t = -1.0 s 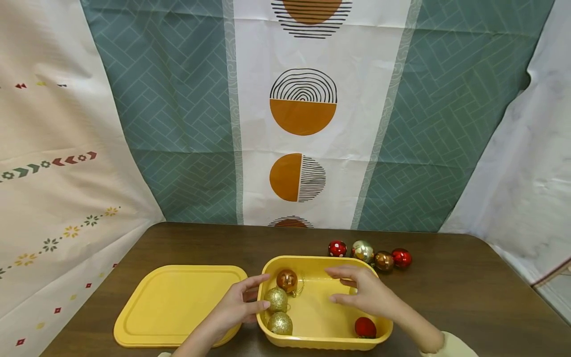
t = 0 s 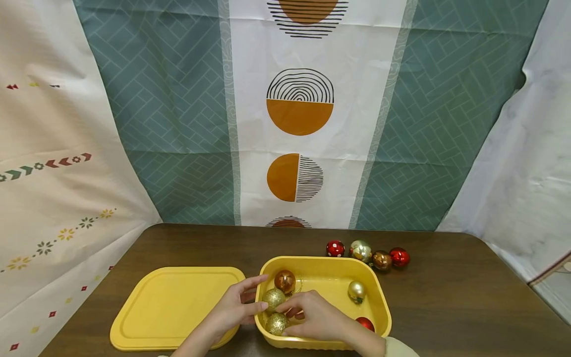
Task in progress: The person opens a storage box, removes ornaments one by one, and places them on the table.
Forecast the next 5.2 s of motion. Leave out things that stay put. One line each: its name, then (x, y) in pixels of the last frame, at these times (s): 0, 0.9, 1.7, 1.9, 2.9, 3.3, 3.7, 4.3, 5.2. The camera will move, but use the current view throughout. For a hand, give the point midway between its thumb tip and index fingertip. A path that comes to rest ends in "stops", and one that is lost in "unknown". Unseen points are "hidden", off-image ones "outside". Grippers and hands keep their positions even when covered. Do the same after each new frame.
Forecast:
gold glitter ball ornament: (277, 324) (278, 325) (308, 301) (323, 288) (397, 269) (403, 278) (402, 281) (399, 281) (387, 287)
right hand: (275, 324) (274, 326) (307, 300) (323, 287) (399, 268) (405, 277) (404, 280) (402, 280) (393, 278)

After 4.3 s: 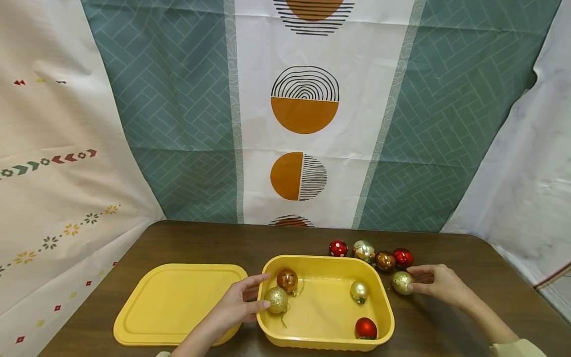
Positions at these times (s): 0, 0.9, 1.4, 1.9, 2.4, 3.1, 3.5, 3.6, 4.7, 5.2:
gold glitter ball ornament: (402, 283) (390, 288) stops
gold glitter ball ornament: (277, 300) (277, 300) (277, 300) (277, 300) (277, 300) (277, 304) (277, 305) (279, 305) (377, 260) (412, 265)
right hand: (406, 281) (397, 279) (362, 276) (307, 292) (278, 298) (273, 304) (272, 305) (275, 305) (379, 258) (413, 263)

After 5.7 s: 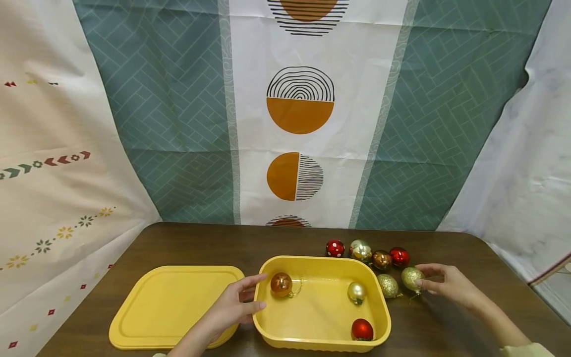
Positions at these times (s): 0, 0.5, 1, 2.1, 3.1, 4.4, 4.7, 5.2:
gold glitter ball ornament: (412, 279) (408, 283) (406, 282) (408, 289) stops
right hand: (414, 277) (409, 281) (408, 281) (407, 276) (319, 277) (272, 287) (272, 292) (280, 294)

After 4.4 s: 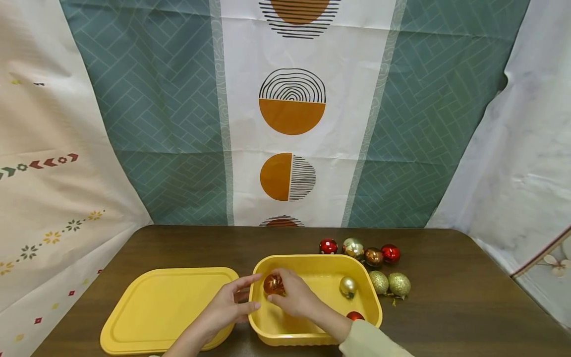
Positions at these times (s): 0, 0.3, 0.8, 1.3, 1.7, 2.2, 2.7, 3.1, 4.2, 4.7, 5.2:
shiny copper ball ornament: (274, 286) (272, 293) (279, 294) (320, 275) (378, 254) (424, 266) (422, 279) (418, 281) (420, 285) stops
right hand: (267, 287) (267, 292) (275, 293) (319, 272) (382, 251) (428, 264) (425, 276) (419, 279) (422, 273) (396, 272) (363, 295)

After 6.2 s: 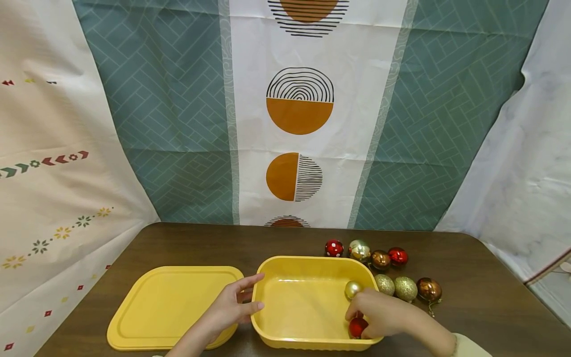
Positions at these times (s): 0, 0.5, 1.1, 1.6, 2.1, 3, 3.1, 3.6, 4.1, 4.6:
small red ball ornament: (359, 327) (357, 327) (366, 296) (401, 274) (435, 270) (452, 285) (452, 286) (450, 288) stops
right hand: (357, 332) (356, 333) (360, 301) (397, 275) (435, 269) (453, 284) (453, 285) (450, 286) (448, 286) (452, 281)

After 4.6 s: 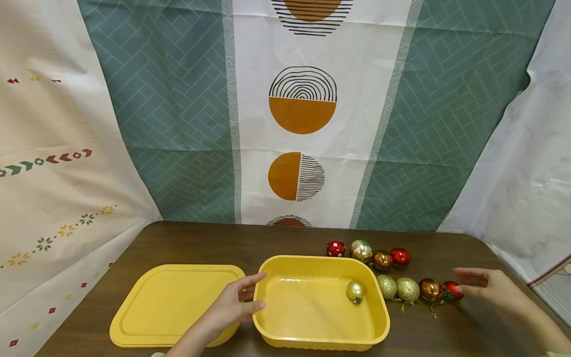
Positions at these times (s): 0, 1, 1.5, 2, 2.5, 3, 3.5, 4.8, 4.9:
small shiny gold ball ornament: (355, 291) (355, 291) (355, 291) (354, 290) (353, 290) (352, 291) (353, 291) (435, 261) (444, 262)
right hand: (454, 282) (388, 272) (353, 283) (345, 293) (350, 294) (352, 293) (353, 293) (432, 259) (442, 261)

